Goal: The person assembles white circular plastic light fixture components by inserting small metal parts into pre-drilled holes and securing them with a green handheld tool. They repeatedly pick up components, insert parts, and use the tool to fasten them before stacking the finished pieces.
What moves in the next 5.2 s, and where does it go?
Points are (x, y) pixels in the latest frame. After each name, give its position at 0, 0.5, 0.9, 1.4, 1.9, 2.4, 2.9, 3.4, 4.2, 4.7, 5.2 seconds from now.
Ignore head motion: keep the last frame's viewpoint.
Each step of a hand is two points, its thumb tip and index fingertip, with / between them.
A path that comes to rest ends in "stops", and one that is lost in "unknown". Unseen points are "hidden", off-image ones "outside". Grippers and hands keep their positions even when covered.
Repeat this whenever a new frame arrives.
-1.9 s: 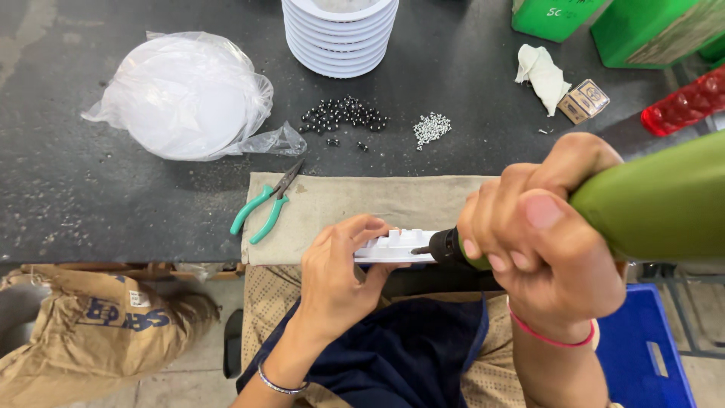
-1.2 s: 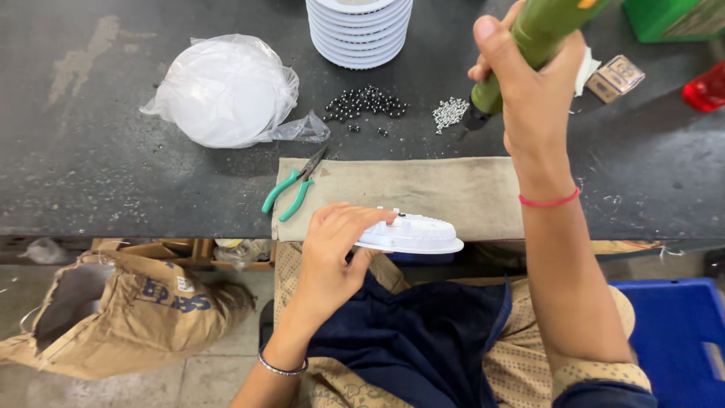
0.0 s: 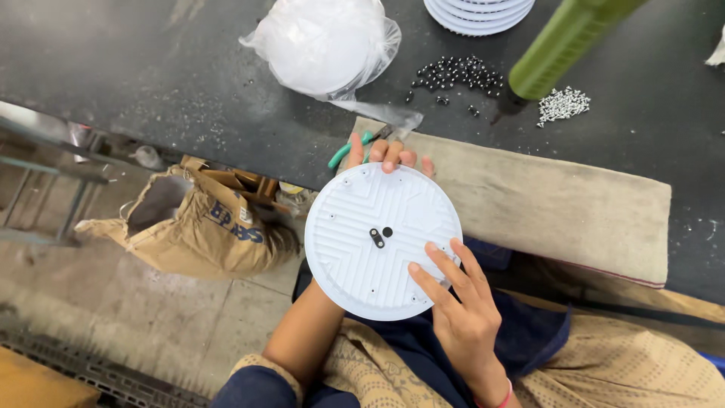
white round light fixture: (383, 240) (450, 249) (686, 263) outside outside outside stops
white round light fixture housing: outside outside outside outside outside outside outside (406, 25) (471, 236) (485, 191) (488, 191)
left hand: (351, 135)/(373, 163) (397, 161)/(436, 172) (458, 194)/(450, 153) (441, 194)/(441, 168) (436, 172)/(436, 148) (444, 49)/outside outside (347, 54)/(350, 36) (431, 163)/(436, 149) (452, 208)/(431, 148) (470, 255)/(449, 160)
right hand: (441, 285)/(415, 263) (476, 294)/(491, 269) (686, 324)/(685, 305) outside outside (596, 189)/(607, 174) (593, 186)/(595, 175) (591, 187)/(593, 178) (530, 277)/(513, 257) (532, 269)/(513, 270) unknown

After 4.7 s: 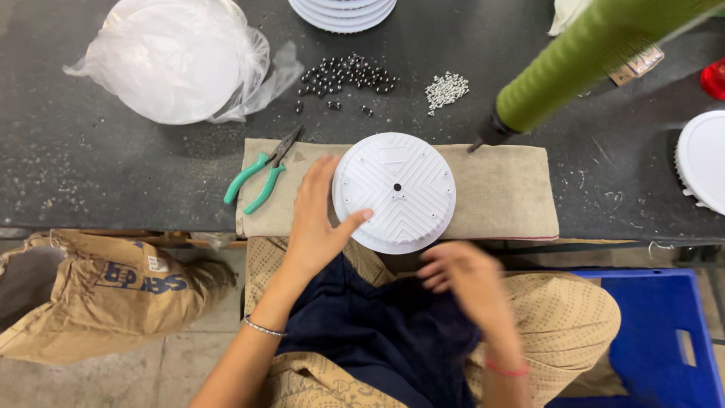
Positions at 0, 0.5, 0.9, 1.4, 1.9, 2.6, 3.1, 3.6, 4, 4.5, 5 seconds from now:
left hand: (369, 213)/(333, 158) (398, 254)/(354, 167) (383, 248)/(344, 157) (382, 248)/(347, 156) (366, 185)/(326, 134) (147, 161)/(189, 113) (214, 127)/(284, 107) (349, 130)/(321, 70) (389, 85)/(385, 74) (389, 88)/(387, 85) (377, 120)/(374, 112)

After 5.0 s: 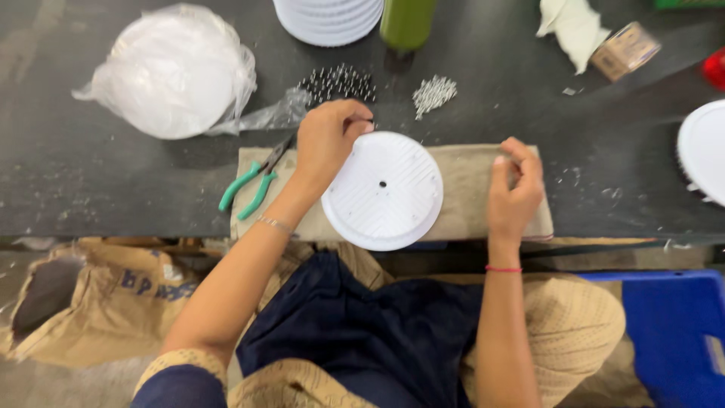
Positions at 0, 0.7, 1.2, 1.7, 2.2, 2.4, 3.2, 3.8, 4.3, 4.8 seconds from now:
green electric screwdriver: (407, 23) (407, 23) (407, 23) (407, 23) (407, 23) (407, 23) (407, 23) (407, 23) (407, 23) (428, 1)
small black clip with screws: (370, 121) (388, 191) stops
left hand: (366, 127)/(363, 119) (384, 194)/(386, 187) (367, 201)/(384, 187) (363, 212)/(383, 188) (369, 208)/(385, 184) (373, 209)/(385, 183) (365, 217)/(386, 187) stops
right hand: (501, 159)/(505, 144) (499, 159)/(496, 152) (496, 158)/(494, 152) (393, 253)/(441, 192) (402, 248)/(441, 182) (402, 248)/(441, 182) (724, 181)/(690, 151) (393, 202)/(393, 183) (403, 192)/(406, 172) outside

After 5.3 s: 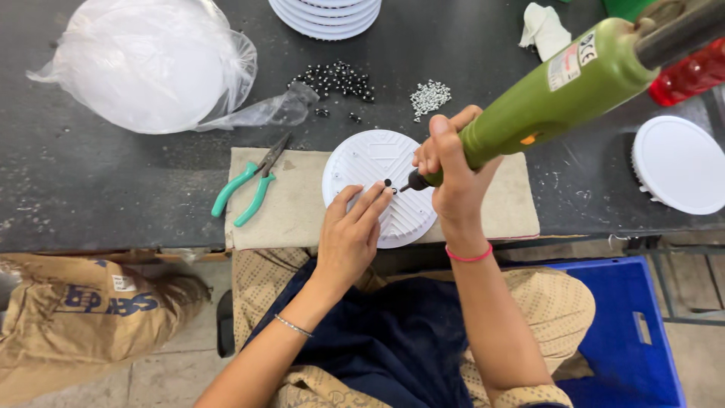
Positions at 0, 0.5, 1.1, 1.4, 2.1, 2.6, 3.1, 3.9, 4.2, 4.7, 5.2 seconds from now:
green electric screwdriver: (538, 108) (517, 109) (508, 112) (493, 111) (511, 117) (503, 113) (488, 103) (570, 21) stops
white round light fixture housing: (382, 188) (382, 188) (382, 188) (382, 188) (381, 189) (380, 186) (381, 189) (370, 209) (349, 212) (420, 201) (418, 200)
small black clip with screws: (392, 190) (393, 191) (394, 192) (393, 191) (390, 191) (390, 191) (390, 191) (353, 210) (348, 229) hidden hidden
left hand: (373, 221)/(389, 189) (375, 219)/(388, 189) (376, 221)/(388, 189) (376, 220)/(387, 190) (403, 235)/(342, 159) (403, 243)/(344, 160) (399, 239)/(342, 155) (321, 251)/(333, 239) (308, 271)/(310, 249) (340, 227)/(354, 217) (331, 198)/(322, 174)
right hand: (441, 118)/(452, 139) (430, 119)/(441, 141) (423, 129)/(437, 147) (417, 130)/(428, 144) (427, 126)/(437, 143) (423, 130)/(433, 147) (407, 124)/(418, 138) (448, 162)/(432, 159) (475, 158)/(448, 157) (502, 156)/(476, 151) (456, 188)/(462, 174)

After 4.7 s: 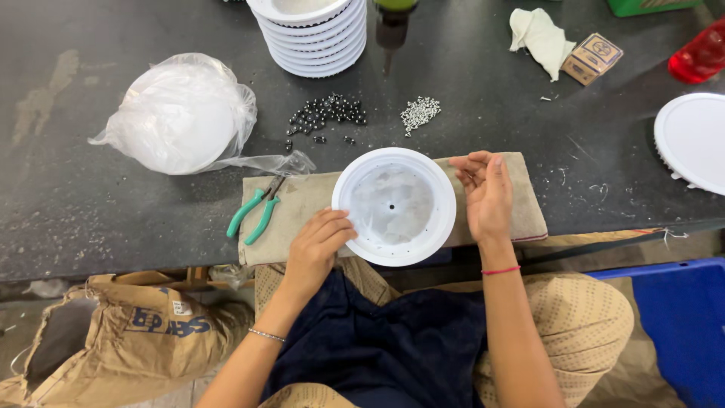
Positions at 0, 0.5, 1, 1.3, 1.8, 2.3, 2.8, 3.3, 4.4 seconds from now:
white round light fixture housing: (393, 206) (393, 205) (378, 198) (369, 189) stops
white flat diffuser disc: hidden hidden hidden hidden (185, 106) (193, 133) (369, 234) (378, 246) (364, 253)
left hand: (341, 241)/(352, 230) (334, 215)/(326, 194) (348, 211)/(338, 194) (264, 173)/(240, 153) (197, 157)/(193, 146) (161, 185)/(139, 173) (309, 237)/(301, 218) (313, 245)/(316, 226) (302, 248)/(301, 225)
right hand: (499, 159)/(473, 157) (456, 195)/(462, 181) (448, 183)/(450, 165) (503, 158)/(504, 150) (538, 161)/(537, 146) (574, 167)/(550, 153) (454, 242)/(435, 226) (607, 216)/(586, 213) (422, 290)/(420, 270)

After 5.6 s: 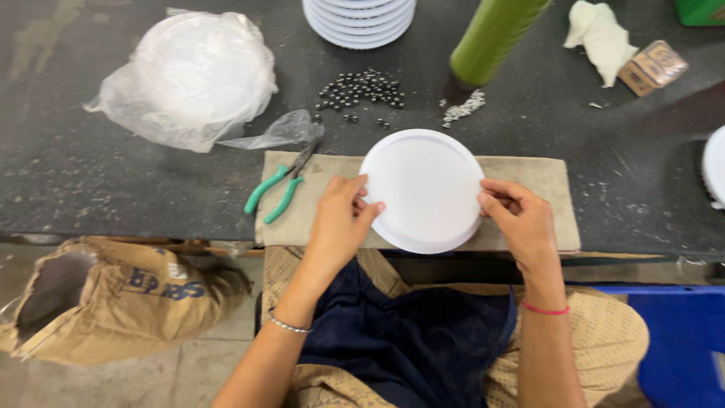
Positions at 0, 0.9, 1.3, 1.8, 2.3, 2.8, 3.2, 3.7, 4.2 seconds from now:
white round light fixture housing: (423, 195) (434, 188) (425, 190) (418, 220) (452, 218) (448, 238) (432, 247) (423, 254) (438, 244)
white flat diffuser disc: (423, 188) (420, 191) (421, 191) (416, 215) (421, 219) (416, 258) (410, 282) (403, 287) (415, 283)
left hand: (381, 205)/(369, 175) (381, 213)/(368, 181) (371, 165)/(358, 143) (392, 191)/(366, 170) (396, 224)/(383, 172) (381, 254)/(396, 234) (388, 274)/(402, 261) (389, 285)/(395, 268) (395, 276)/(408, 265)
right hand: (481, 197)/(483, 183) (480, 201)/(481, 186) (495, 212)/(496, 196) (471, 267)/(473, 240) (473, 260)/(506, 217) (445, 255)/(450, 234) (435, 276)/(440, 257) (430, 281)/(437, 261) (439, 278)/(446, 257)

